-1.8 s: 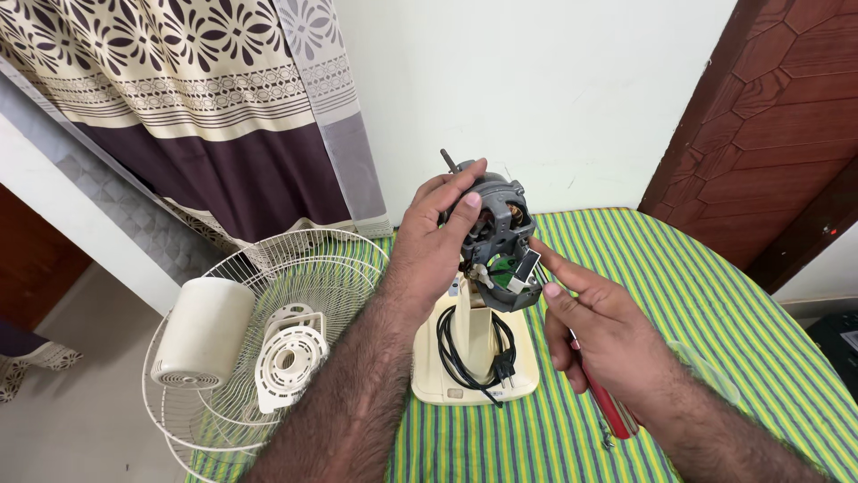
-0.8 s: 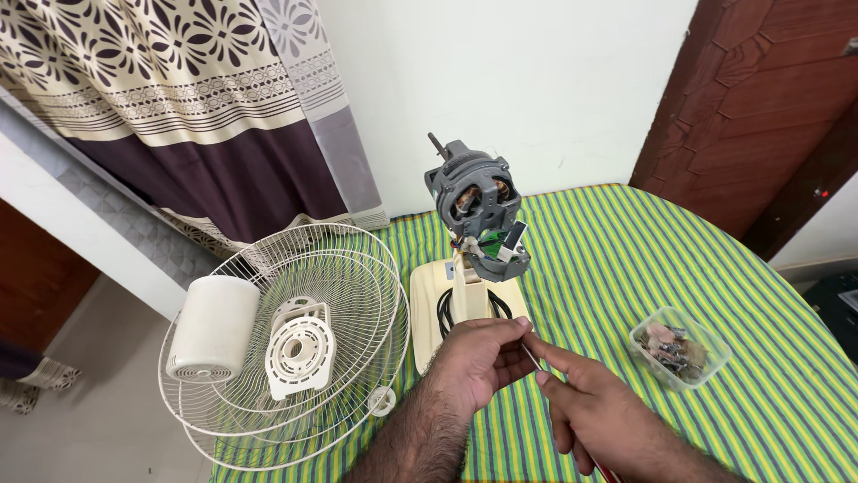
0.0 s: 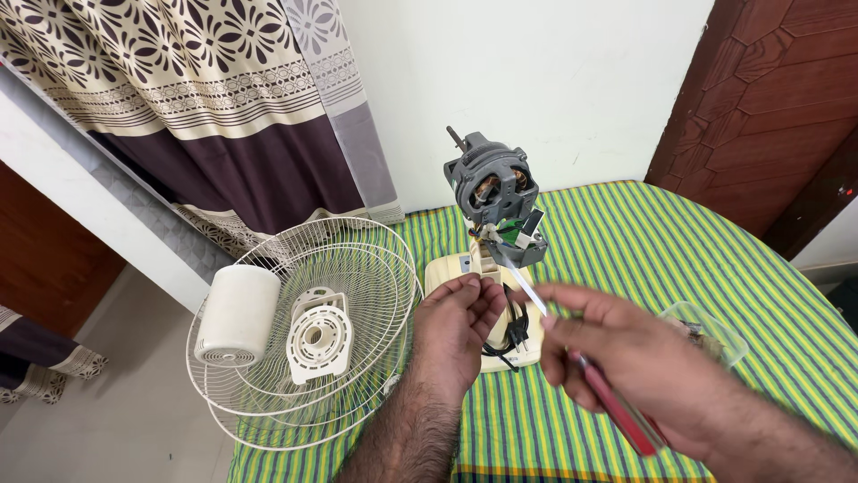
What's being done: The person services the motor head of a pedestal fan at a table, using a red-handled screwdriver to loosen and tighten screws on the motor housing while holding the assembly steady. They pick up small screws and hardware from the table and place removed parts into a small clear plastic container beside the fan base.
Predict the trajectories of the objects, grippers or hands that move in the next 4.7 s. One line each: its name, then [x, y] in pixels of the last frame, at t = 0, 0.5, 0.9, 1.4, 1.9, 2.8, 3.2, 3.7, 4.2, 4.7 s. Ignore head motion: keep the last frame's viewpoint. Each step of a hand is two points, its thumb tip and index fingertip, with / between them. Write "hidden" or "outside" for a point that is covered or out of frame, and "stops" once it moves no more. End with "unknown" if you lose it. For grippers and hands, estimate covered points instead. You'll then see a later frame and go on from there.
red-handled screwdriver: [579, 360] [548, 273] [555, 282] [549, 294] [550, 289] [550, 288] [552, 301] [561, 312] [597, 312] [612, 326]
left hand: [471, 282]/[477, 278] [467, 254]/[486, 258] [490, 257]/[503, 256] [492, 258]/[504, 260] [495, 255]/[508, 270] [500, 246]/[513, 272] [510, 252]/[526, 267] [510, 250]/[513, 267] [489, 251]/[504, 272] [564, 323]/[562, 304]
right hand: [567, 332]/[550, 306] [526, 240]/[502, 253] [531, 252]/[513, 266] [530, 255]/[500, 264] [538, 251]/[521, 270] [532, 252]/[524, 283] [538, 259]/[529, 293] [527, 281]/[533, 317] [562, 290]/[569, 324] [581, 323]/[583, 318]

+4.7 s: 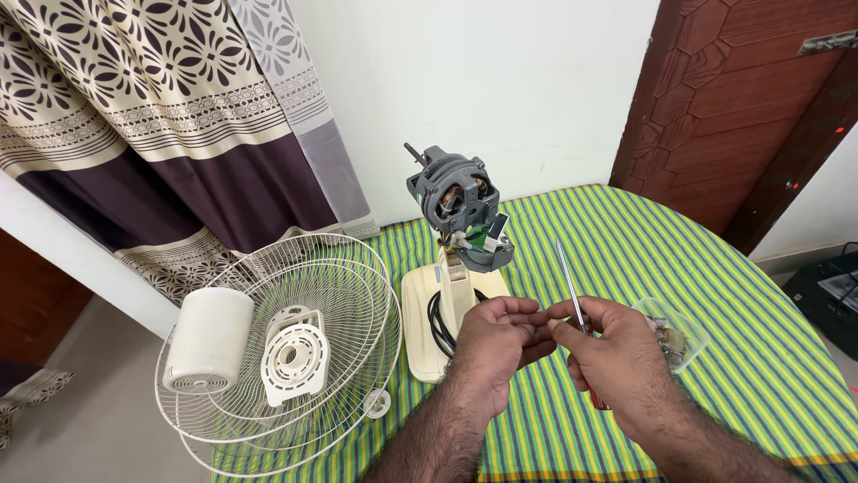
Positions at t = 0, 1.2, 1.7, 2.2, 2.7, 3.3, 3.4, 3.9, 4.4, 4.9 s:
red-handled screwdriver: [582, 326] [515, 328] [541, 296] [540, 294] [542, 302] [535, 312] [532, 310] [527, 306] [527, 318] [522, 319]
left hand: [536, 326]/[534, 307] [444, 226]/[416, 229] [455, 232]/[431, 234] [455, 234]/[434, 238] [453, 237]/[430, 246] [450, 241]/[449, 246] [448, 246]/[447, 247] [429, 235]/[460, 256] [445, 242]/[460, 252] [439, 243]/[457, 250]
right hand: [553, 325]/[554, 320] [503, 331]/[486, 334] [529, 314]/[512, 285] [534, 303]/[513, 292] [535, 307]/[516, 299] [518, 302]/[497, 310] [512, 302]/[491, 307] [514, 301]/[516, 312] [533, 295]/[516, 313] [532, 299]/[521, 317]

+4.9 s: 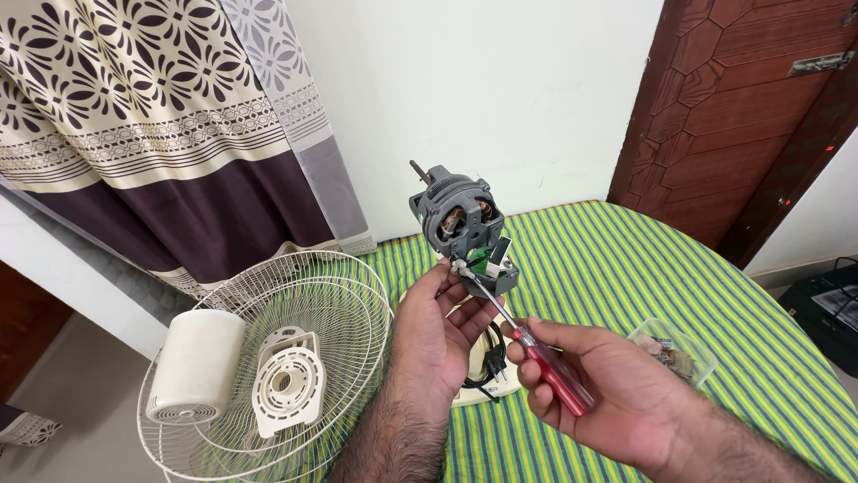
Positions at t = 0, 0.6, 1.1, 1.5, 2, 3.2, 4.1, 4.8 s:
red-handled screwdriver: [528, 343] [533, 339] [535, 337] [538, 327] [534, 332] stops
left hand: [442, 264]/[459, 271] [445, 266]/[466, 270] [454, 284]/[477, 290] [500, 307]/[528, 311] [508, 306]/[518, 312] [498, 293]/[524, 303] [507, 301]/[515, 298] [521, 315]/[538, 322]
right hand: [539, 322]/[527, 341] [537, 318]/[516, 332] [548, 322]/[527, 337] [571, 306]/[547, 337] [535, 337]/[549, 332] [568, 330]/[535, 344] [566, 332]/[529, 353] [564, 341]/[534, 347]

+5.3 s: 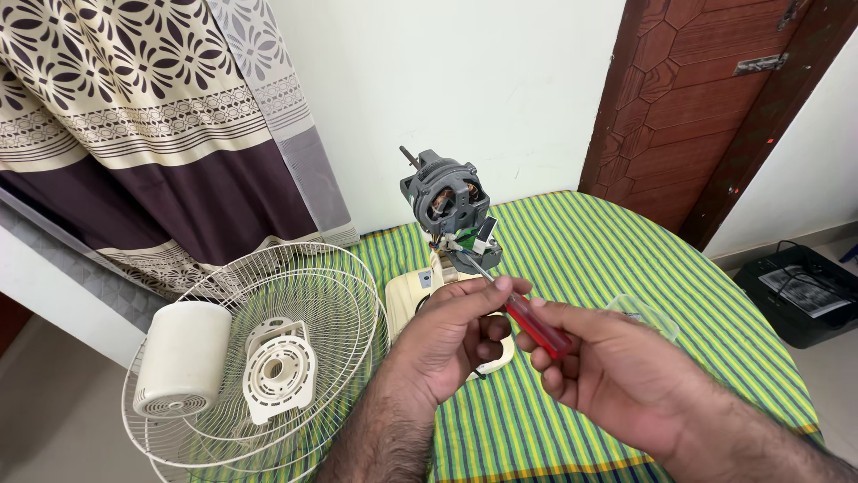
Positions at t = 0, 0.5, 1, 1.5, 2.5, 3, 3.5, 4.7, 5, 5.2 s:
left hand: [502, 280]/[520, 294] [505, 272]/[490, 310] [499, 279]/[508, 293] [500, 274]/[513, 292] [496, 283]/[506, 288] [484, 275]/[512, 276] [493, 272]/[499, 291] [503, 279]/[498, 305] [492, 287]/[507, 294] [498, 284]/[505, 294]
right hand: [544, 302]/[527, 320] [529, 330]/[535, 353] [555, 314]/[528, 342] [560, 313]/[538, 340] [553, 311]/[526, 335] [553, 314]/[527, 333] [521, 327]/[529, 364] [515, 324]/[535, 334] [557, 309]/[537, 333] [544, 309]/[529, 341]

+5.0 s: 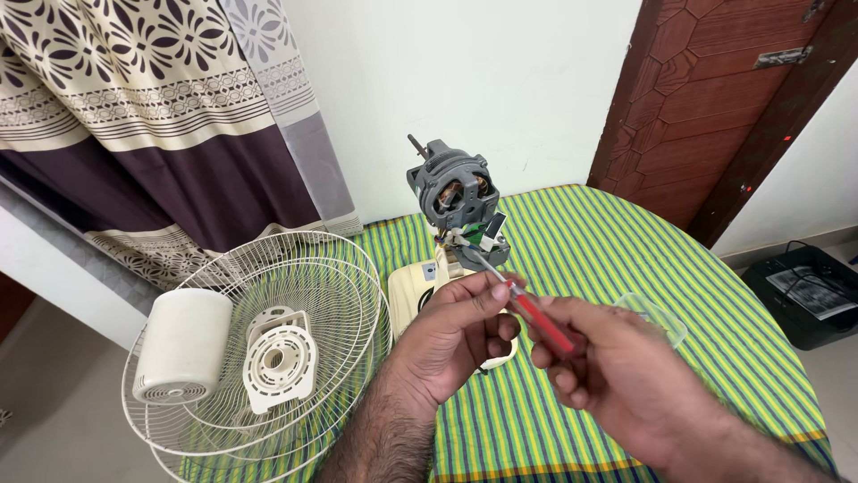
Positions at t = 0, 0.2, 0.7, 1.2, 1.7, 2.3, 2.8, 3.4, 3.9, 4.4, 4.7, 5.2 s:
red-handled screwdriver: [520, 301] [520, 301] [526, 298] [517, 307] [514, 312] [504, 294] [498, 285] [501, 302] [497, 311] [512, 327] [543, 359] [618, 397]
left hand: [498, 284]/[513, 291] [504, 281]/[511, 292] [504, 281]/[523, 287] [501, 269]/[503, 302] [505, 287]/[514, 300] [376, 191]/[389, 209] [431, 143]/[454, 160] [427, 145]/[458, 162] [422, 146]/[455, 162] [417, 147]/[448, 164] [380, 205]/[402, 212] [447, 354]/[457, 368]
right hand: [564, 308]/[542, 332] [551, 308]/[534, 340] [555, 298]/[542, 334] [542, 297]/[528, 338] [532, 306]/[517, 329] [516, 295]/[508, 298] [497, 289]/[502, 319] [495, 284]/[491, 321] [494, 281]/[479, 319] [504, 317]/[492, 343] [529, 358]/[527, 384] [599, 401]/[605, 414]

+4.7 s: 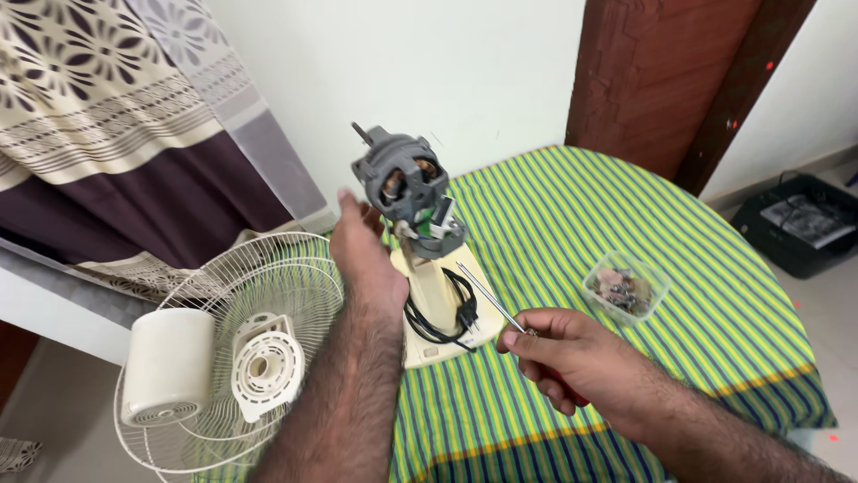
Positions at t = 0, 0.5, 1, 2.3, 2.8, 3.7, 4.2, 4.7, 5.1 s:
red-handled screwdriver: [523, 333] [612, 356] [603, 372] [584, 340] [575, 318] [588, 312] [599, 337] [586, 333] [547, 277]
small dark screw: hidden hidden [558, 366] [523, 300] [509, 258] [522, 231] [535, 240] [518, 238] [473, 201]
left hand: [345, 198]/[371, 201] [439, 336]/[450, 348] [568, 370]/[556, 368] [518, 299]/[517, 293] [503, 256]/[508, 247] [513, 232]/[525, 226] [522, 237]/[535, 236] [507, 241]/[512, 248] [470, 285]/[488, 281]
right hand: [509, 334]/[510, 360] [594, 363]/[601, 374] [591, 384]/[596, 384] [580, 345]/[571, 359] [560, 318]/[571, 349] [585, 310]/[585, 282] [562, 291]/[562, 240] [546, 301]/[530, 247] [506, 242]/[486, 205]

